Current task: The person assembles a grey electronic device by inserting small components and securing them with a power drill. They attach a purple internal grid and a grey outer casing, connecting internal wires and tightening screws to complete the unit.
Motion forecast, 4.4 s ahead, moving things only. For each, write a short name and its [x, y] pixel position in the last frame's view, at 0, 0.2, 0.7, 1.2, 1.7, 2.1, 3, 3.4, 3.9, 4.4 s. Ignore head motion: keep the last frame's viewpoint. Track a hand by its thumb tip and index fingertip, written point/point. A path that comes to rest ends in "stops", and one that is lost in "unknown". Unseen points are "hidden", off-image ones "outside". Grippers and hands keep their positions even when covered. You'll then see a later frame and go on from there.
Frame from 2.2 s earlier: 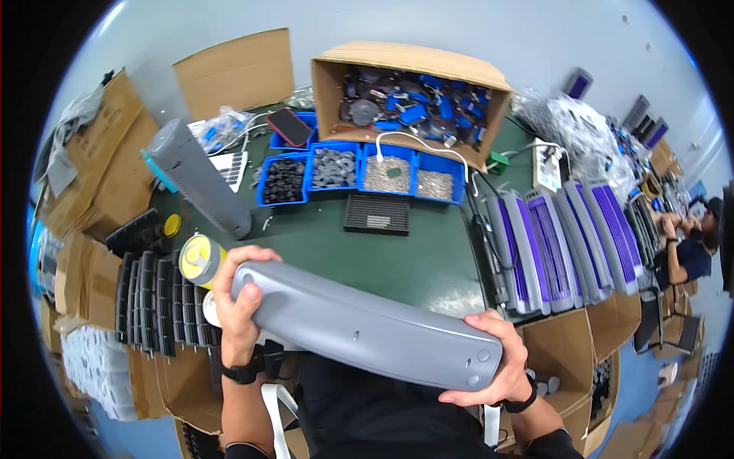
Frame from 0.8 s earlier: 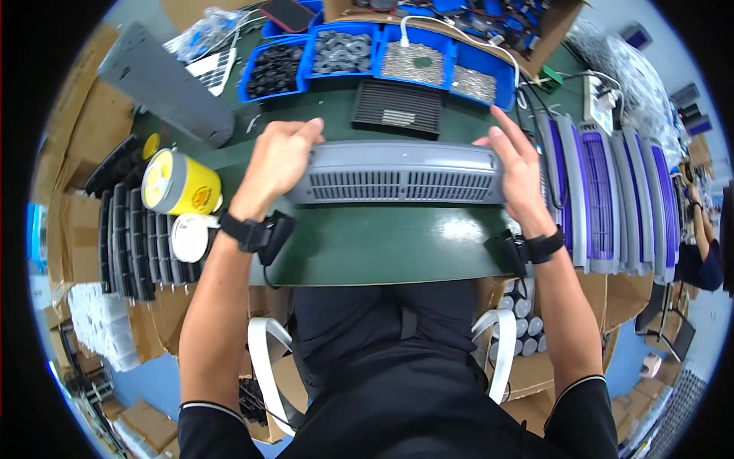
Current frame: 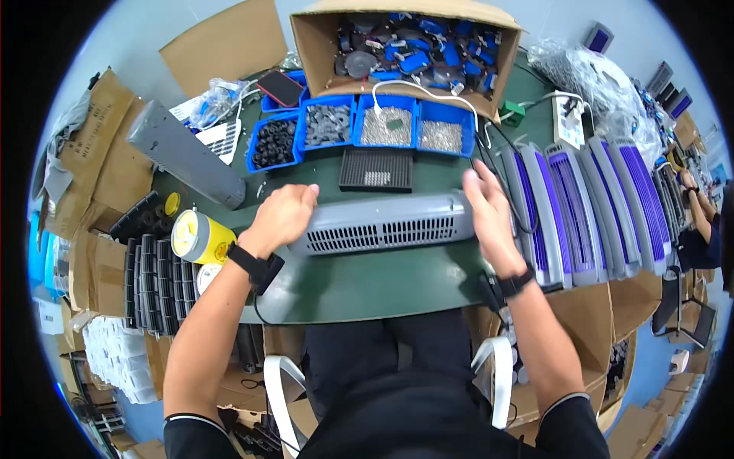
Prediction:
left hand: [314, 188]/[307, 204] [339, 173]/[335, 163] [376, 141]/[380, 142] [390, 129]/[390, 129] [379, 269]/[384, 260] [398, 309]/[397, 276] [393, 291]/[390, 276] [394, 304]/[395, 273] [389, 312]/[390, 275] [395, 303]/[389, 288]
right hand: [469, 177]/[477, 164] [480, 246]/[493, 218] [478, 259]/[486, 238] [470, 258]/[481, 236] [480, 277]/[491, 251] [409, 313]/[403, 302] [471, 248]/[474, 241] [423, 297]/[417, 286] [400, 314]/[392, 307] [408, 310]/[406, 304]

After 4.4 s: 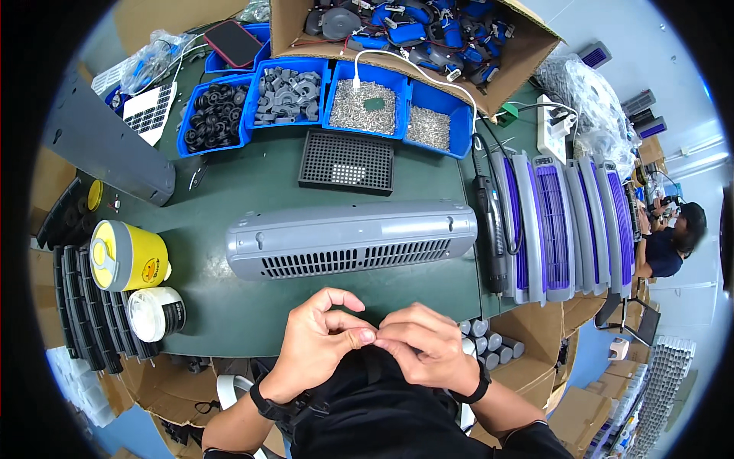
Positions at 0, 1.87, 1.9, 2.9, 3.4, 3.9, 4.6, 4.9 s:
left hand: [367, 328]/[357, 310] [262, 274]/[250, 268] [263, 274]/[251, 268] [293, 186]/[263, 180] [330, 121]/[342, 123] [340, 110]/[351, 113] [375, 140]/[377, 127] [384, 215]/[379, 179]
right hand: [383, 337]/[383, 333] [377, 273]/[380, 268] [377, 273]/[381, 268] [368, 273]/[390, 214] [377, 288]/[385, 230] [375, 288]/[383, 230] [382, 281]/[396, 225] [397, 227]/[401, 195]

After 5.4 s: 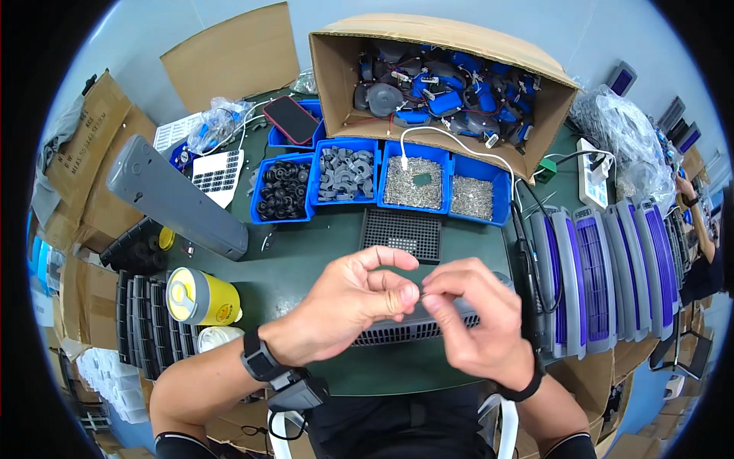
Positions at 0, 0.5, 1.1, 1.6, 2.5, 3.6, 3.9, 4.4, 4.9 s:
grey vented device casing: [399, 314] [399, 314] [399, 314] [399, 314] [399, 314] [399, 314] [399, 314] [430, 313] [420, 307]
black corded electric screwdriver: [529, 287] [529, 287] [529, 287] [529, 287] [529, 287] [529, 287] [529, 287] [528, 285] [531, 272]
left hand: [410, 290]/[413, 265] [403, 278]/[402, 263] [401, 284]/[400, 263] [398, 274]/[401, 258] [401, 281]/[399, 238] [322, 292]/[326, 265] [327, 303]/[331, 281] [397, 291]/[386, 271] [406, 287]/[381, 275]
right hand: [431, 296]/[433, 289] [503, 273]/[496, 269] [507, 278]/[496, 274] [501, 279]/[490, 275] [428, 274]/[427, 269] [475, 308]/[444, 286] [546, 336]/[540, 317] [508, 324]/[532, 295] [523, 288]/[551, 253]

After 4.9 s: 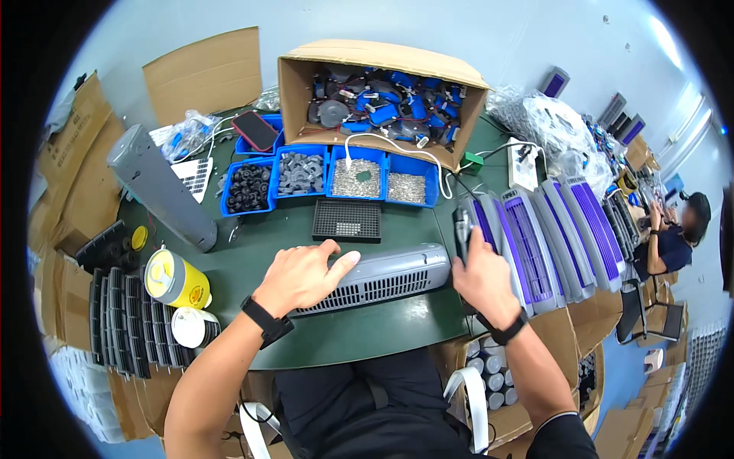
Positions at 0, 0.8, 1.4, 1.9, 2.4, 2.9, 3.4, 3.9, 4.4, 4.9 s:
black corded electric screwdriver: [466, 247] [473, 236] [470, 224] [470, 227] [469, 227] [487, 247] [490, 257] [480, 256] stops
left hand: [352, 256]/[332, 256] [353, 256]/[331, 261] [350, 253]/[323, 263] [349, 253]/[323, 260] [350, 253]/[324, 260] [442, 295]/[433, 234] [453, 294]/[432, 248] [454, 296]/[430, 242] stops
right hand: [460, 260]/[481, 228] [451, 253]/[478, 220] [434, 223]/[435, 222] [432, 230]/[434, 230] [428, 235]/[433, 233] [449, 250]/[456, 217] [469, 251]/[471, 210] [467, 258]/[473, 221] [467, 258]/[472, 226] [462, 257]/[468, 227]

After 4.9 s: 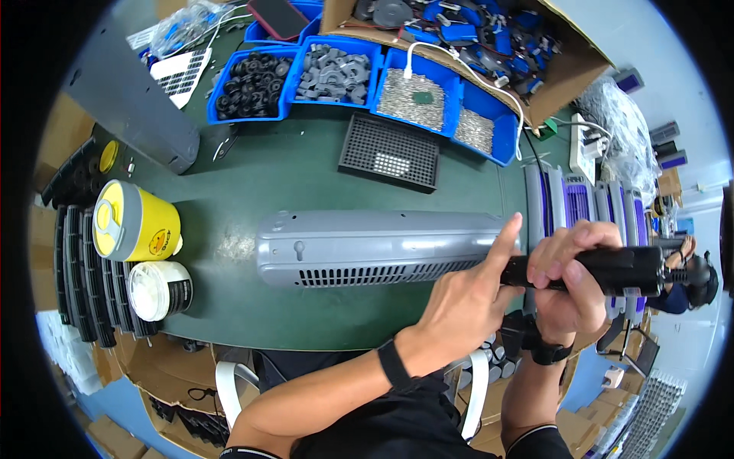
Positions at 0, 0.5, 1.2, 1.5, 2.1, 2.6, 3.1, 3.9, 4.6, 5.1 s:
grey vented device casing: [399, 247] [379, 235] [353, 220] [353, 215] [426, 249] [424, 247] [427, 247] [425, 244] [397, 248] [437, 250]
black corded electric screwdriver: [587, 271] [593, 259] [561, 264] [558, 266] [605, 296] [570, 246] [578, 283] [498, 365] [455, 357] [470, 300]
left hand: [512, 291]/[515, 219] [337, 225]/[310, 196] [334, 209]/[310, 194] [331, 205]/[309, 192] [392, 217]/[363, 202] [396, 216]/[348, 188] [399, 218]/[351, 188] [369, 205]/[357, 187] [368, 205]/[366, 181] [365, 203]/[365, 184]
right hand: [567, 270]/[583, 231] [545, 250]/[569, 237] [631, 258]/[567, 205] [607, 250]/[578, 201] [647, 346]/[571, 233] [536, 212]/[524, 205] [539, 276]/[535, 245] [503, 405]/[475, 277] [341, 333]/[389, 286] [362, 272]/[388, 262]

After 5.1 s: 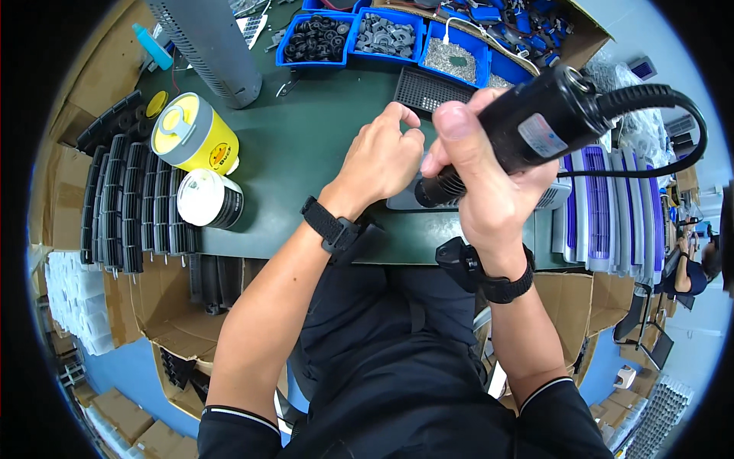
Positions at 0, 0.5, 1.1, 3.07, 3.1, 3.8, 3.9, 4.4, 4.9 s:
grey vented device casing: [473, 186] [473, 184] [472, 181] [443, 189] [443, 189] [438, 184] [438, 184] [417, 198] [414, 198]
black corded electric screwdriver: [514, 138] [511, 118] [504, 42] [551, 87] [547, 88] [531, 102] [532, 105] [594, 117] [584, 129]
left hand: [413, 134]/[411, 124] [407, 128]/[404, 121] [386, 145]/[387, 129] [355, 154]/[349, 132] [354, 155]/[349, 132] [354, 156]/[348, 130] [354, 156]/[348, 129] [317, 162]/[308, 135] [311, 162]/[302, 134]
right hand: [440, 109]/[453, 118] [434, 101]/[455, 85] [457, 27]/[464, 34] [509, 76]/[519, 71] [492, 80]/[513, 72] [447, 101]/[488, 80] [450, 105]/[489, 81] [589, 98]/[577, 95] [549, 110]/[558, 111]

